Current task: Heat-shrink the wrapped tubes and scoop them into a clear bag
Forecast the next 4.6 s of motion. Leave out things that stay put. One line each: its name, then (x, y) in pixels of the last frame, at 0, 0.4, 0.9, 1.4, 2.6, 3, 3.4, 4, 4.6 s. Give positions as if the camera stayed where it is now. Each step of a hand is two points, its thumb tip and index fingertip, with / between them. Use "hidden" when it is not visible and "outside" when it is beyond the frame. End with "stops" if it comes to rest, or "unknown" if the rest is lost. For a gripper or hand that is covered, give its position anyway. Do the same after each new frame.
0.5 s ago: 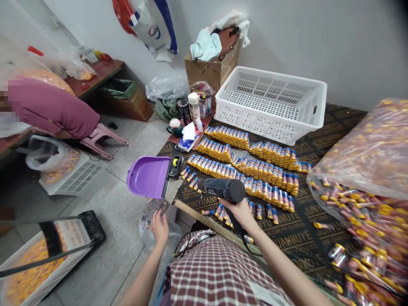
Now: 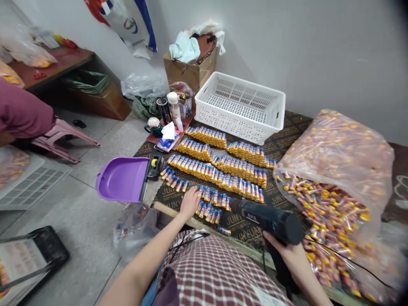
black heat gun: (275, 226) (279, 225) (240, 204) (229, 204) (264, 222) (237, 208) (214, 199) (270, 224) (317, 238)
loose bunch of blue and yellow wrapped tubes: (203, 195) (198, 193) (186, 188) (186, 188) (194, 194) stops
left hand: (199, 198)/(200, 193) (200, 202)/(201, 191) (161, 205)/(158, 200) (162, 201)/(163, 198) (195, 205)/(198, 193) (165, 203)/(162, 196) (157, 205)/(157, 200) (176, 201)/(176, 198) (176, 227)/(174, 221)
right hand: (264, 233)/(266, 226) (268, 232)/(269, 228) (232, 211)/(232, 204) (223, 213)/(224, 204) (257, 229)/(256, 225) (231, 216)/(232, 209) (210, 208)/(211, 199) (263, 231)/(264, 227) (312, 242)/(308, 242)

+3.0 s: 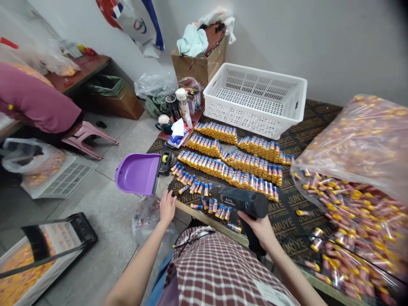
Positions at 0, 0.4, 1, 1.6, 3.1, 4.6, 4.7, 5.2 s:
black heat gun: (247, 205) (222, 195) (284, 224) (343, 244) (372, 228) (309, 192) (338, 203) (391, 236)
loose bunch of blue and yellow wrapped tubes: (201, 188) (201, 188) (201, 188) (201, 188) (201, 188) (201, 188) (210, 191) (217, 191)
left hand: (175, 197)/(173, 191) (168, 199)/(168, 195) (186, 196)/(186, 193) (186, 221)/(184, 215) (234, 229)/(236, 232) (215, 210)/(218, 209) (233, 199)/(236, 198) (266, 187)/(260, 178)
right hand: (240, 212)/(241, 206) (217, 204)/(219, 195) (275, 231)/(277, 227) (335, 247)/(330, 247) (367, 232)/(356, 229) (309, 201)/(302, 198) (335, 209)/(327, 207) (383, 239)/(371, 236)

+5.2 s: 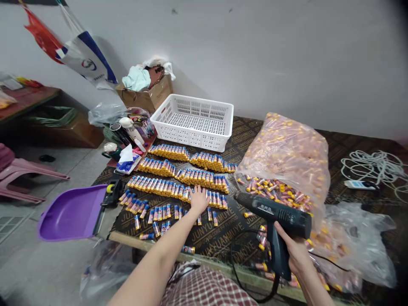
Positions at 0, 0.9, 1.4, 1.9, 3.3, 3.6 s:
black heat gun: (279, 219) (262, 209) (258, 209) (217, 192) (216, 191) (208, 191)
left hand: (208, 197)/(205, 190) (206, 201)/(201, 196) (199, 214)/(201, 205) (161, 241)/(161, 239) (174, 225)/(174, 217) (170, 226)/(171, 214)
right hand: (273, 224)/(273, 223) (257, 216)/(258, 214) (253, 215)/(254, 215) (213, 198)/(214, 194) (212, 198)/(213, 195) (204, 199)/(205, 195)

